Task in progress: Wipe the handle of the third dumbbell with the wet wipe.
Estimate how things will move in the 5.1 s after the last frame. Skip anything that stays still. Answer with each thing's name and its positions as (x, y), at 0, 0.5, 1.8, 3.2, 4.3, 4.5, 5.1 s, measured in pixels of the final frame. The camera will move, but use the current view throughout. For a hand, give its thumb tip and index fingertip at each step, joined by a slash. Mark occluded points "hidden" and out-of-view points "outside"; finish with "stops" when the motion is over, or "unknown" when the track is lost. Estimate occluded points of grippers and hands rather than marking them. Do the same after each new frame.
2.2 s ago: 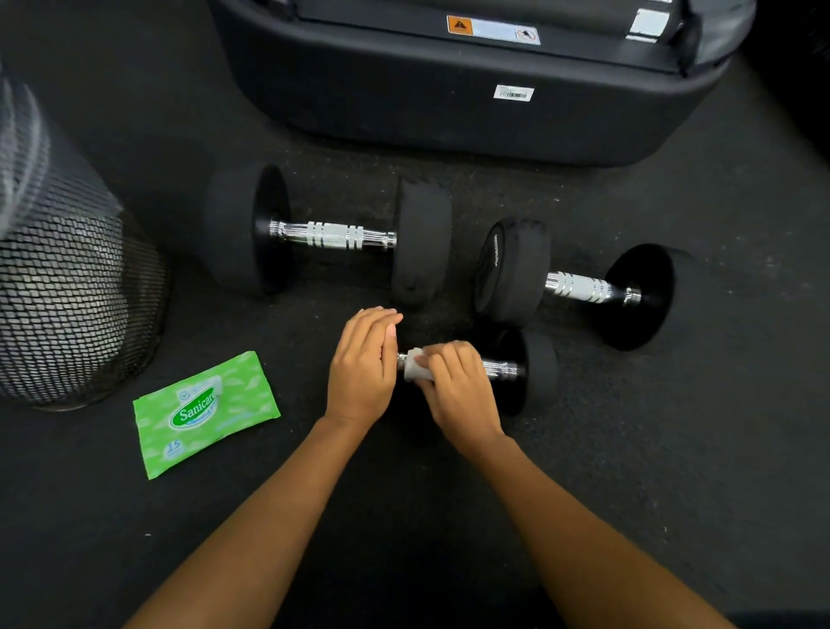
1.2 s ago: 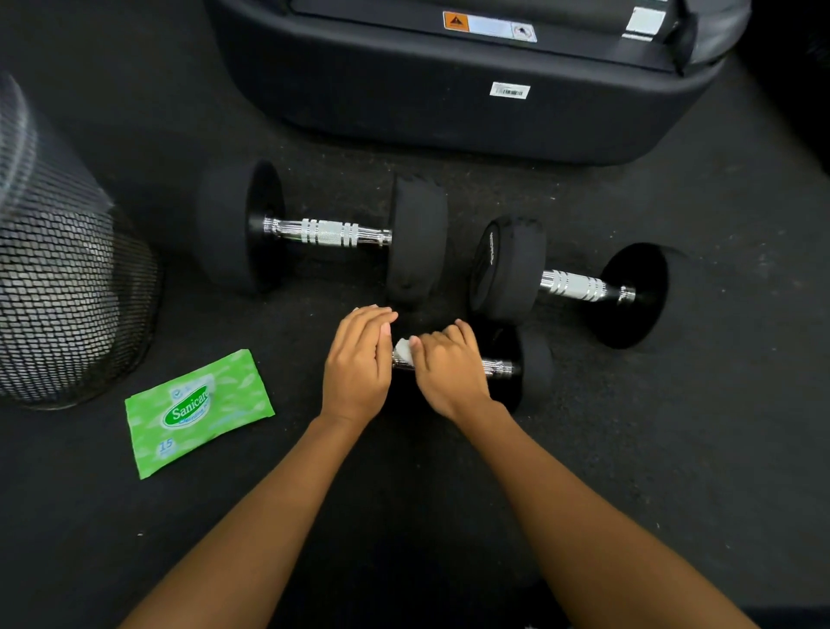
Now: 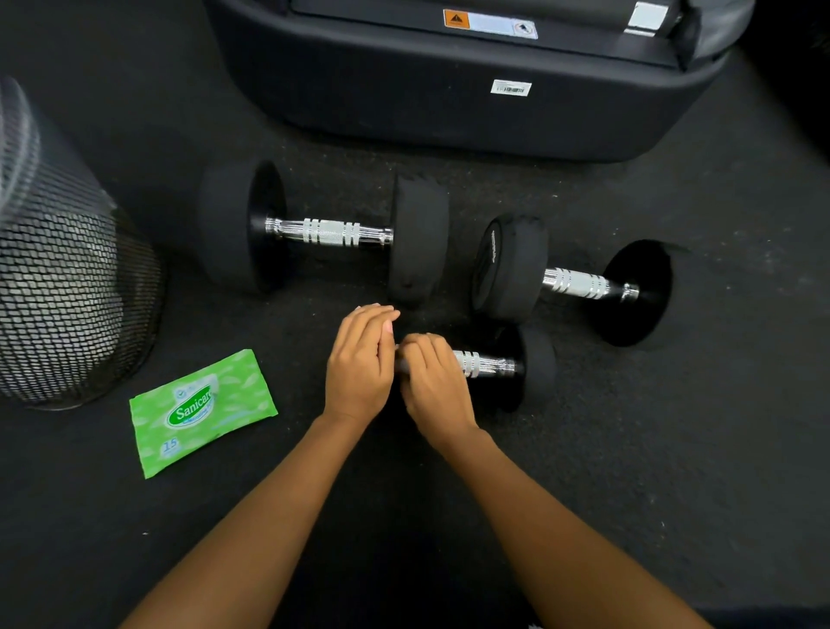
white wet wipe: hidden hidden (416, 359) (410, 364) (449, 368) (454, 367) (481, 369)
left hand: (382, 322)/(391, 310) (383, 321)/(392, 311) (381, 321)/(391, 311) (381, 321)/(391, 310) (426, 357)/(430, 350) (440, 369)/(437, 347) (475, 362)/(470, 355)
right hand: (410, 370)/(401, 356) (401, 346)/(396, 349) (421, 370)/(420, 345) (418, 363)/(413, 341) (486, 337)/(483, 328) (531, 328)/(524, 319) (540, 333)/(524, 325)

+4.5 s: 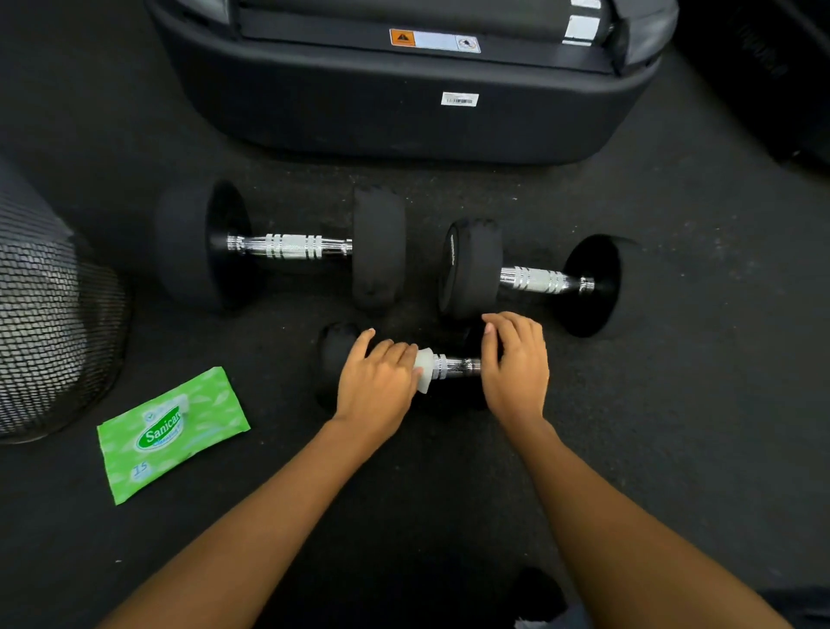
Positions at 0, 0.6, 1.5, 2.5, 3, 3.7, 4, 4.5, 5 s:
white wet wipe: (423, 368) (449, 369) (463, 364) (473, 365) (466, 368) (464, 362) (458, 370) (452, 366) (448, 362)
left hand: (409, 372)/(405, 351) (441, 362)/(438, 356) (458, 341)/(447, 346) (462, 371)/(461, 363) (456, 370)/(456, 358) (456, 337)/(445, 347) (464, 357)/(462, 340) (446, 382)/(444, 360) (441, 351)/(426, 369)

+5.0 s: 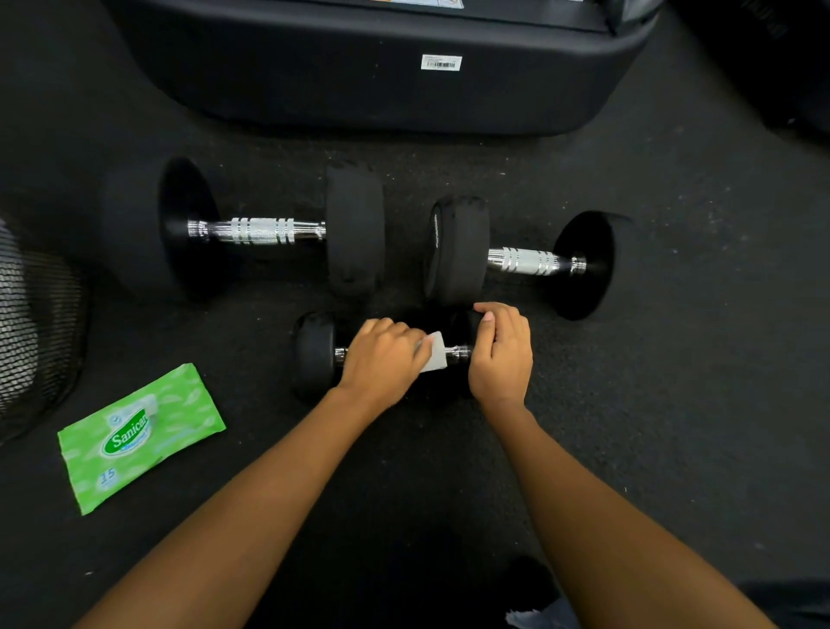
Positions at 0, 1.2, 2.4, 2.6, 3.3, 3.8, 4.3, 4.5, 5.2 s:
white wet wipe: (434, 351) (452, 356) (439, 349) (460, 351) (452, 355) (443, 354) (449, 355) (456, 355) (448, 355)
left hand: (426, 340)/(411, 359) (454, 344)/(444, 338) (431, 333)/(418, 343) (451, 333)/(439, 339) (445, 362)/(445, 340) (433, 377)/(437, 351) (432, 370)/(438, 352) (447, 361)/(446, 351) (446, 329)/(438, 329)

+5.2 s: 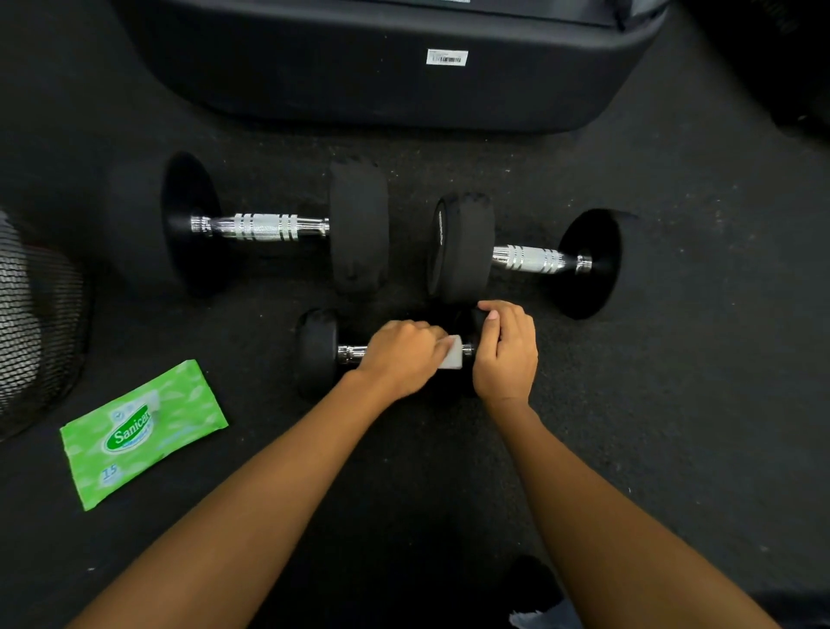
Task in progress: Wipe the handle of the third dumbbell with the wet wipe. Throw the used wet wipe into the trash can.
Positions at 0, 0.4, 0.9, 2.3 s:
white wet wipe: (451, 353) (457, 353) (430, 351) outside
left hand: (450, 327)/(441, 327) (459, 339)/(454, 331) (435, 353)/(433, 326) outside
right hand: (497, 313)/(479, 306) (497, 313)/(479, 307) (494, 313)/(478, 305) outside

